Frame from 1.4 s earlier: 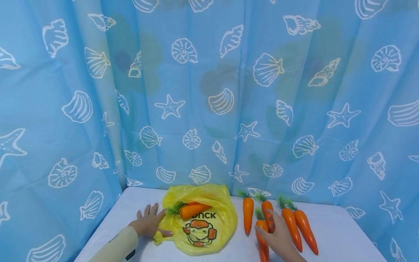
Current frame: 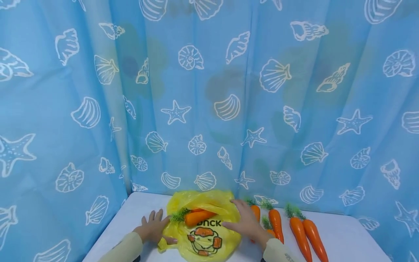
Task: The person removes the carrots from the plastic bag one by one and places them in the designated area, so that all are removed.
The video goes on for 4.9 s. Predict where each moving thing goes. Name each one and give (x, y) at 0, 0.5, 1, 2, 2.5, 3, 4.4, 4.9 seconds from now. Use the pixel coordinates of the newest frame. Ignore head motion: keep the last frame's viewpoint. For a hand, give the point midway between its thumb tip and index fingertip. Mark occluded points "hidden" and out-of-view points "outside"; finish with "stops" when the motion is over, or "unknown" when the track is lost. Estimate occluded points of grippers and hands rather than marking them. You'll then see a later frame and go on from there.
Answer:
orange toy carrot: (198, 217) (198, 217) (198, 217) (196, 215) (197, 221) (197, 224) (202, 225) (203, 227)
right hand: (228, 206) (213, 208) (204, 208) (191, 212) (193, 218) (194, 221) (197, 213) (198, 219)

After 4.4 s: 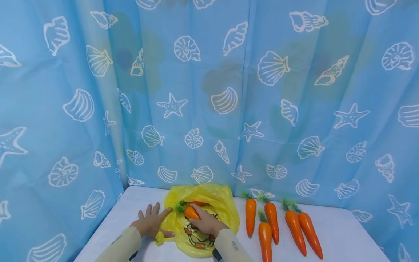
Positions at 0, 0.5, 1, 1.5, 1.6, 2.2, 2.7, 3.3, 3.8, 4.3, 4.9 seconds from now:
orange toy carrot: (199, 219) (200, 221) (197, 224) (196, 225) (196, 225) (199, 225) (204, 230) (230, 226) (268, 231) (291, 238) (291, 243)
right hand: (194, 207) (195, 213) (192, 217) (193, 215) (190, 216) (192, 215) (196, 220) (220, 211) (259, 215) (282, 223) (284, 231)

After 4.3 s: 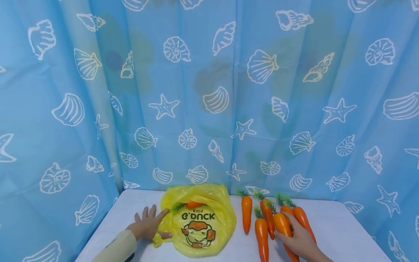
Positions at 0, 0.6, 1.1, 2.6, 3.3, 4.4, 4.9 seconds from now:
orange toy carrot: (286, 233) (286, 238) (285, 240) stops
orange toy carrot: (194, 205) (194, 205) (194, 205) (194, 205) (194, 205) (199, 215) (201, 221)
yellow plastic bag with duck print: (198, 221) (198, 221) (198, 221) (198, 221) (198, 221) (199, 229) (199, 229)
right hand: (277, 218) (279, 226) (279, 230) (296, 215) (242, 199) (197, 215) (200, 220)

